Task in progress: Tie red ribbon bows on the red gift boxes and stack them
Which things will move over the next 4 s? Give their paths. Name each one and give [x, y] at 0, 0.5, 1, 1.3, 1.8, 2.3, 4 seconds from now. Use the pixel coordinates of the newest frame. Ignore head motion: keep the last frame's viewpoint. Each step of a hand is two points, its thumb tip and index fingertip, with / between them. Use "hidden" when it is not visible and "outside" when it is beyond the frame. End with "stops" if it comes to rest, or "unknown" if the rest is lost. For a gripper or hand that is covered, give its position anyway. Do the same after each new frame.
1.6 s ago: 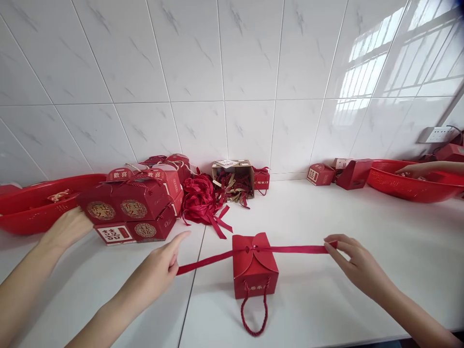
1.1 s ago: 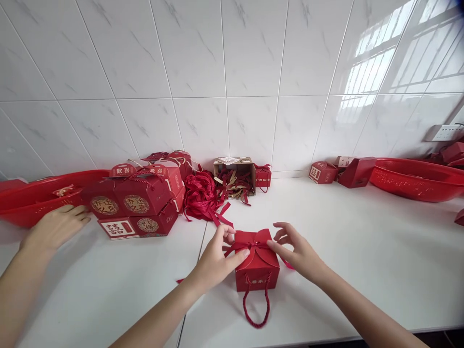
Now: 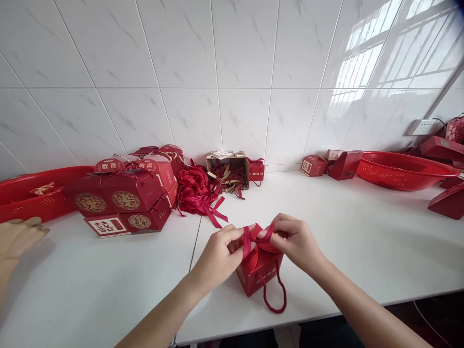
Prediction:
red gift box with rope handle: [257, 263] [257, 262] [255, 266] [255, 266] [254, 260] [253, 256] [270, 173]
red satin ribbon: [255, 241] [255, 240] [253, 243] [253, 243] [251, 242] [250, 237] [271, 163]
left hand: [252, 243]/[259, 234] [241, 247]/[258, 241] [249, 249]/[253, 251] [248, 248]/[245, 250] [230, 242]/[220, 246] [238, 228]/[225, 242] unknown
right hand: [260, 232]/[269, 244] [247, 249]/[257, 248] [259, 250]/[265, 251] [262, 250]/[268, 252] [277, 245]/[288, 244] [278, 246]/[285, 252] [269, 175]/[278, 168]

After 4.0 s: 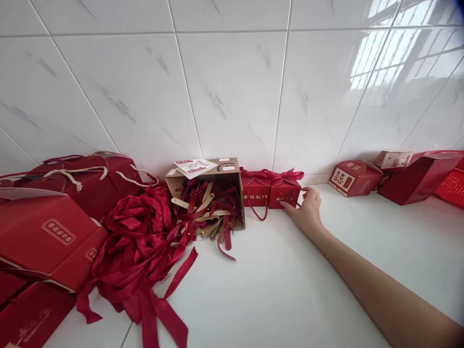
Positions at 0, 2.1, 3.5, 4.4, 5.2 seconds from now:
red gift box with rope handle: [283, 192] [294, 192] stops
red satin ribbon: [284, 176] [295, 176] stops
right hand: [282, 201]/[298, 188] [303, 235]/[303, 207] outside [400, 298]/[400, 254] [385, 313]/[376, 269]

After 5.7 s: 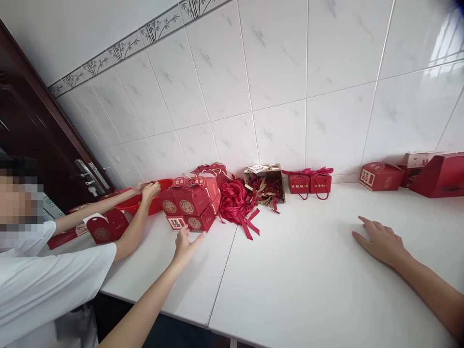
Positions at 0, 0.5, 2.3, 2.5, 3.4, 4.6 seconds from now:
red gift box with rope handle: [193, 201] [191, 200] [252, 235] [254, 239] [256, 243] [255, 244]
red satin ribbon: hidden hidden hidden [294, 225] [291, 236] [260, 218]
left hand: [202, 231]/[188, 226] [199, 208]/[177, 208] [250, 228]/[254, 222] [252, 232]/[259, 226] [256, 231]/[262, 230] [249, 232]/[256, 217]

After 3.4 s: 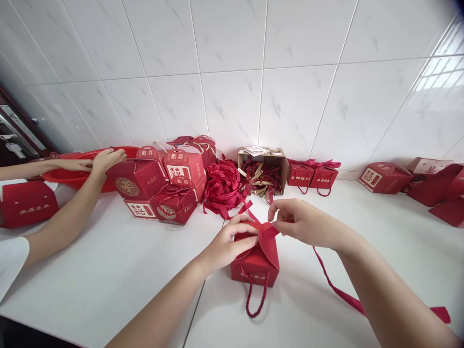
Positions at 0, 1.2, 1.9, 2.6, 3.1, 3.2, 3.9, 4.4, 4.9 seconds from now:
red gift box with rope handle: [255, 255] [254, 258] [258, 261] [261, 260] [266, 286] stops
red satin ribbon: [319, 259] [292, 241] [261, 253] [262, 254] [268, 238] [270, 240] [276, 275] [279, 275] [278, 270]
left hand: [258, 239]/[265, 238] [247, 240]/[258, 219] [244, 237]/[251, 217] [245, 221]/[242, 234] [225, 227]/[218, 228] [227, 220]/[222, 221] [247, 262]/[228, 281] [241, 266]/[217, 279] [223, 265]/[218, 268]
right hand: [277, 227]/[272, 225] [343, 187]/[331, 201] [252, 233]/[256, 247] [254, 230]/[255, 238] [280, 205]/[282, 209] [285, 215]/[294, 227] [297, 266]/[309, 288] [306, 267]/[330, 296] [314, 278]/[329, 285]

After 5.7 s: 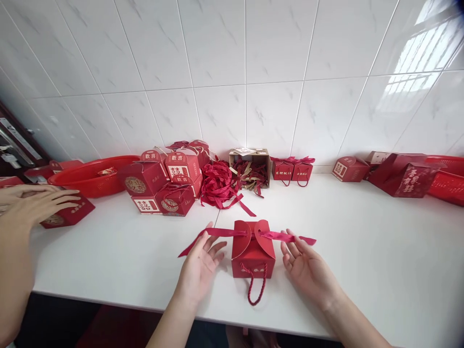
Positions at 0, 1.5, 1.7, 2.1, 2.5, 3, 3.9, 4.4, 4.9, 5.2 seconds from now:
red gift box with rope handle: [253, 250] [253, 250] [253, 250] [253, 250] [253, 250] [252, 249] [256, 256] [260, 278] stops
red satin ribbon: [258, 234] [274, 198] [256, 160] [255, 183] [245, 199] [251, 238] [255, 246] [265, 251] [264, 243] [265, 249]
left hand: [209, 234]/[212, 223] [212, 138]/[223, 151] [255, 160]/[250, 146] [256, 188]/[248, 158] [233, 185]/[240, 171] [176, 233]/[191, 226] [226, 256]/[223, 264] [258, 248]/[267, 244] [252, 249]/[268, 248] [257, 249]/[263, 258]
right hand: [292, 238]/[290, 235] [275, 155]/[264, 162] [264, 162]/[257, 164] [265, 182]/[253, 188] [270, 198]/[251, 198] [329, 225]/[333, 236] [286, 247]/[293, 259] [254, 252]/[262, 259] [264, 252]/[274, 253] [263, 259]/[278, 260]

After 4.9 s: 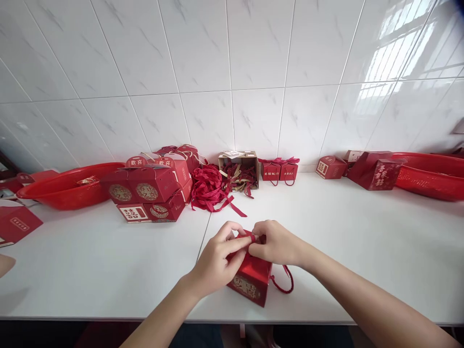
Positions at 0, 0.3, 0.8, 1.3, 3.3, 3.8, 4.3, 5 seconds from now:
red gift box with rope handle: [251, 273] [251, 272] [244, 264] [243, 252] [303, 163] [300, 168] stops
red satin ribbon: [250, 238] [251, 243] [246, 244] [245, 232] [303, 157] stops
left hand: [243, 247]/[257, 244] [247, 247]/[253, 254] [227, 245]/[229, 253] [221, 233]/[220, 240] unknown
right hand: [253, 248]/[263, 248] [253, 256]/[266, 255] [266, 239]/[271, 245] [270, 237]/[273, 239] [300, 181]/[300, 176] [301, 183]/[306, 171] [251, 219]/[248, 207] [294, 147]/[272, 145]

